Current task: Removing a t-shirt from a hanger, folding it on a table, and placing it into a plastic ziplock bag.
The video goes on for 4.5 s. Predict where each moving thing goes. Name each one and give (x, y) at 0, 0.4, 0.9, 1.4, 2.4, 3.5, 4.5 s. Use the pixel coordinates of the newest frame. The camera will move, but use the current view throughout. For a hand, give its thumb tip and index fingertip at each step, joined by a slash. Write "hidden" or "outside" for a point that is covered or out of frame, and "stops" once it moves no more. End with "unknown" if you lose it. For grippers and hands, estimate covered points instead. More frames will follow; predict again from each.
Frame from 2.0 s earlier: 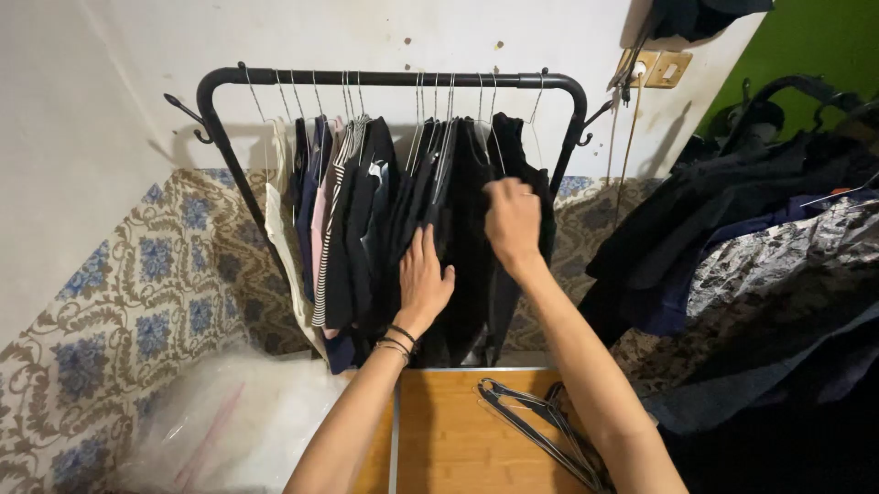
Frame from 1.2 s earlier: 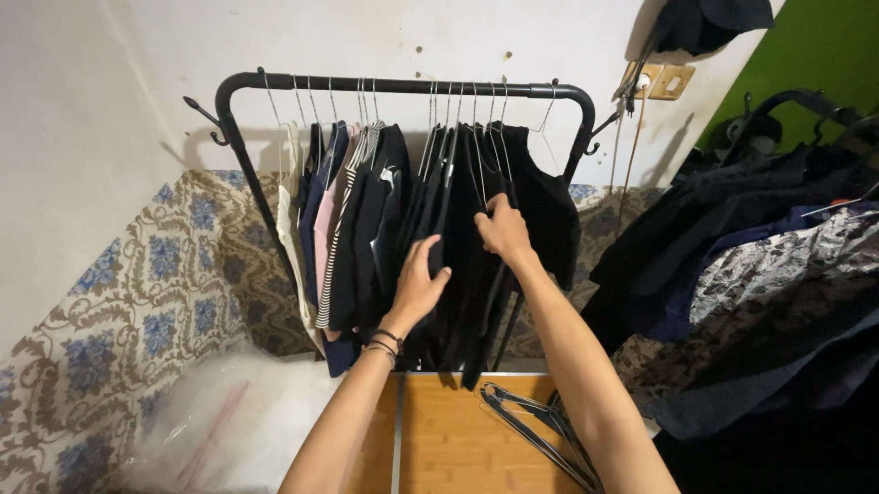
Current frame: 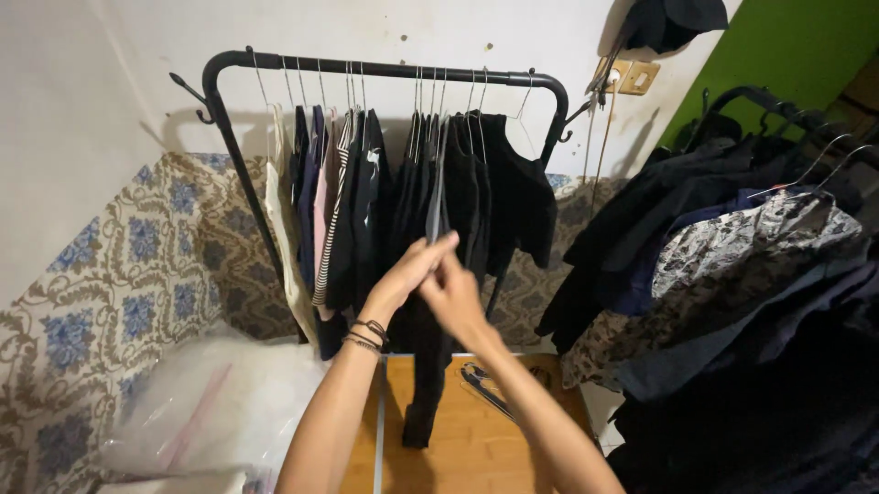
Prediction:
black long-sleeve t-shirt with white skull print: (434, 295) (411, 310) (401, 338) (393, 350) (411, 413) outside outside
silver wire hanger: (439, 185) (427, 222) (434, 253) (407, 230) (442, 343) (465, 469) outside
left hand: (447, 241)/(447, 256) (405, 287)/(405, 285) (387, 314)/(393, 313) (343, 263)/(348, 257) (369, 367)/(361, 367) outside/(377, 484) outside
right hand: (427, 273)/(431, 262) (465, 258)/(468, 237) (465, 253)/(464, 223) (467, 256)/(470, 227) (498, 379)/(503, 356) outside/(531, 491) outside

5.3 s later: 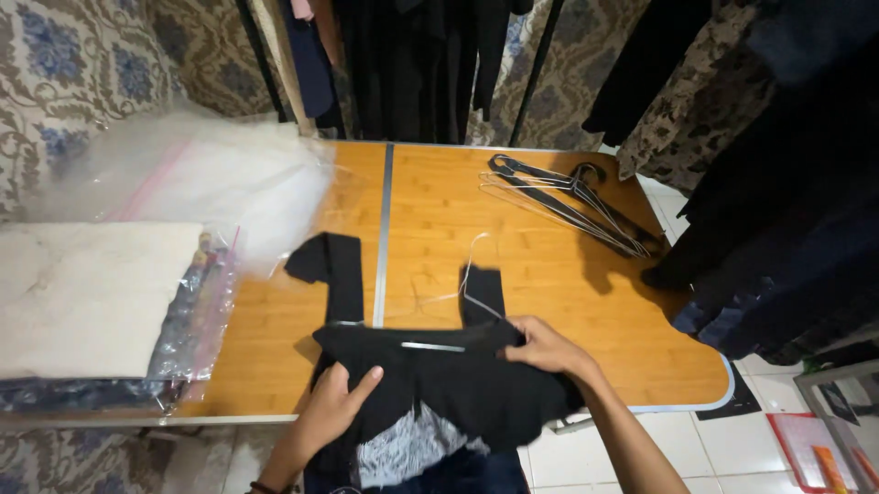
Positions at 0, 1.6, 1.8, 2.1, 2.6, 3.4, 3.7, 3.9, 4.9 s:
black long-sleeve t-shirt with white skull print: (439, 405) (447, 410) (473, 381) (419, 343) (410, 349) (416, 361) stops
silver wire hanger: (450, 318) (451, 330) (479, 252) (454, 220) (450, 234) (608, 160) (475, 278) (470, 269) (535, 217)
right hand: (501, 359)/(487, 345) (545, 345)/(526, 332) (551, 299)/(532, 281) (493, 259)/(489, 238) (475, 272)/(482, 243) (625, 151)/(596, 167) (491, 251)/(496, 277) (506, 265)/(517, 251) (570, 256)/(590, 221)

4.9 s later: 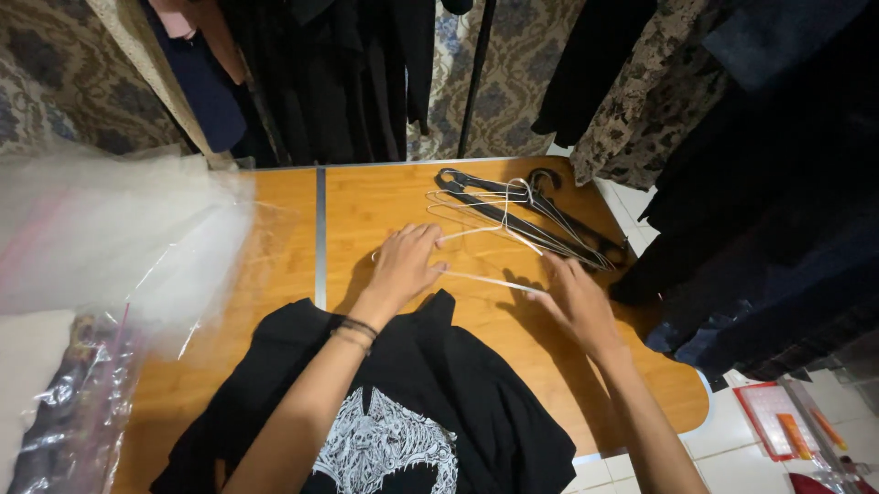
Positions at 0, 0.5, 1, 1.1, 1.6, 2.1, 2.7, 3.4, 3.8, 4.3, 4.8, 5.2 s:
black long-sleeve t-shirt with white skull print: (378, 419) (378, 419) (378, 419) (378, 419) (403, 405) (450, 292) (390, 375) (372, 246) (359, 188) (377, 269) (375, 317) (390, 314)
silver wire hanger: (488, 252) (509, 219) (496, 232) stops
left hand: (447, 268)/(437, 243) (456, 268)/(447, 215) (263, 373)/(237, 354) (254, 400)/(224, 384) (310, 456)/(214, 440) (233, 389)/(222, 355) (246, 436)/(241, 379) (193, 299)/(206, 260) (222, 239)/(217, 197) (234, 318)/(229, 295) (212, 451)/(215, 420) (211, 456)/(207, 431)
right hand: (530, 296)/(548, 253) (551, 249)/(575, 222) (467, 265)/(477, 232) (394, 308)/(395, 264) (345, 342)/(332, 326) (618, 35)/(625, 6) (512, 429)/(496, 325) (494, 248)/(505, 206) (474, 193)/(481, 170) (499, 287)/(495, 246) (521, 348)/(527, 329) (620, 288)/(610, 287)

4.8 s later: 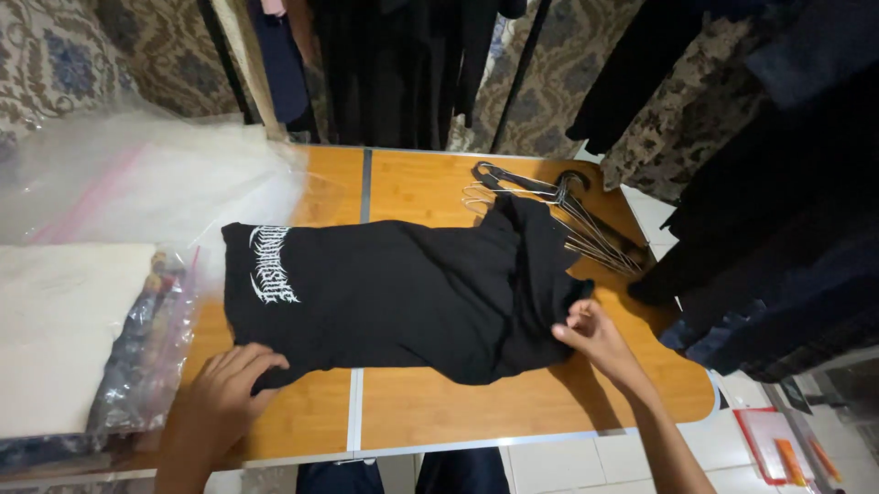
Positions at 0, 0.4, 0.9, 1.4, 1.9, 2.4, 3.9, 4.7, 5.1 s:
black long-sleeve t-shirt with white skull print: (409, 298) (423, 298) (417, 310) (409, 325) (416, 306) (407, 289) (399, 340) (395, 349) (402, 346)
left hand: (271, 390)/(276, 363) (269, 395)/(267, 373) (272, 405)/(270, 394) (279, 407)/(267, 382) (253, 380)/(260, 363) (240, 320)/(239, 307) (203, 470)/(235, 433) (272, 444)/(276, 410) (284, 335)/(286, 314)
right hand: (557, 337)/(563, 320) (664, 287)/(654, 285) (617, 323)/(615, 318) (620, 353)/(654, 331) (533, 362)/(537, 354) (556, 318)/(558, 313) (569, 344)/(600, 320) (682, 447)/(703, 459) (595, 298)/(618, 287)

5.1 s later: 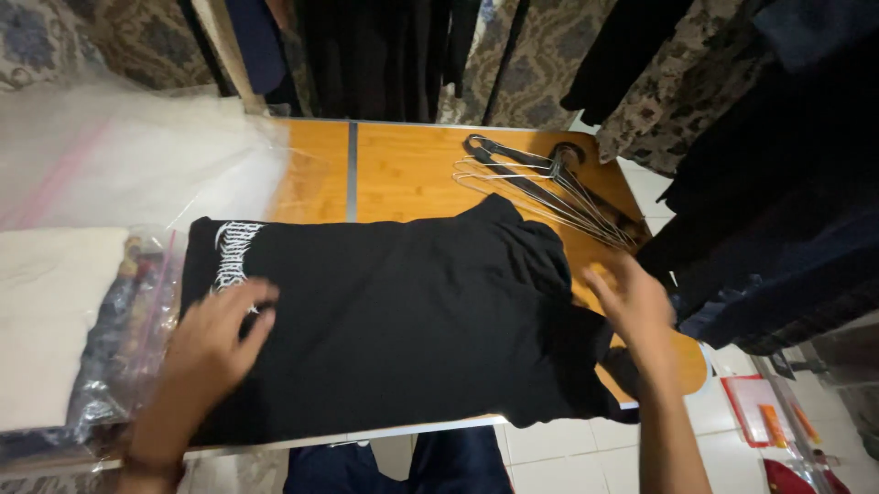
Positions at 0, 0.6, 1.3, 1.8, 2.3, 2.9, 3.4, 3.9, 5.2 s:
black long-sleeve t-shirt with white skull print: (391, 327) (392, 323) (389, 344) (402, 345) (395, 356) (396, 352) (396, 353) (403, 357) (405, 287)
left hand: (269, 317)/(270, 296) (274, 241)/(280, 232) (300, 270)/(295, 249) (274, 287)/(275, 281) (287, 390)/(288, 370) (286, 379)/(275, 366) (286, 379)/(274, 367) (244, 376)/(243, 350) (274, 132)/(264, 136)
right hand: (587, 275)/(610, 264) (530, 218)/(537, 202) (520, 264)/(536, 237) (598, 277)/(597, 266) (518, 358)/(531, 324) (579, 374)/(592, 340) (691, 308)/(704, 308) (787, 344)/(787, 328) (618, 41)/(615, 42)

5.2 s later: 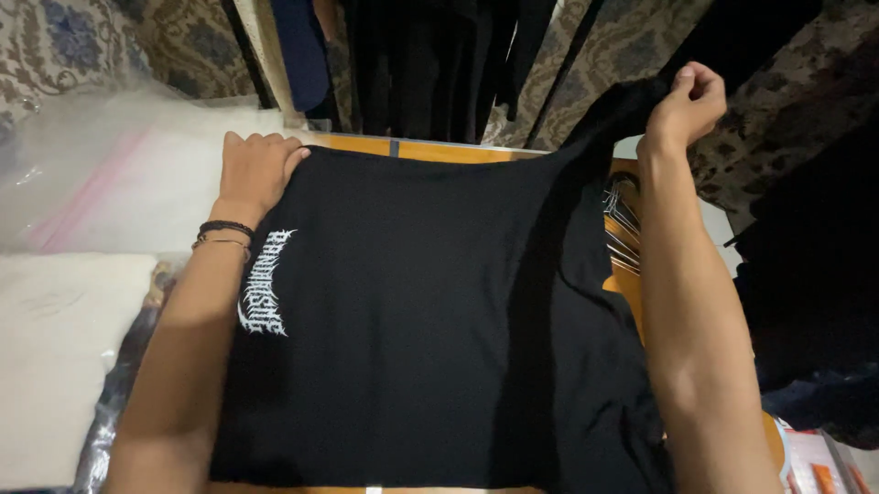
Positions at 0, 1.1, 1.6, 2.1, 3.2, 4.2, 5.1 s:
black long-sleeve t-shirt with white skull print: (433, 322) (420, 316) (432, 307) (441, 300) (441, 322) (428, 345) (428, 345)
left hand: (307, 152)/(296, 156) (621, 252)/(621, 245) (622, 253)/(618, 244) (642, 204)/(635, 202) (327, 411)/(307, 361) (264, 399)/(220, 373) (308, 409)/(281, 364)
right hand: (692, 70)/(688, 70) (657, 382)/(667, 373) (657, 389)/(668, 381) (678, 393)/(684, 387) (536, 385)/(549, 355) (532, 369)/(547, 323) (601, 387)/(645, 357)

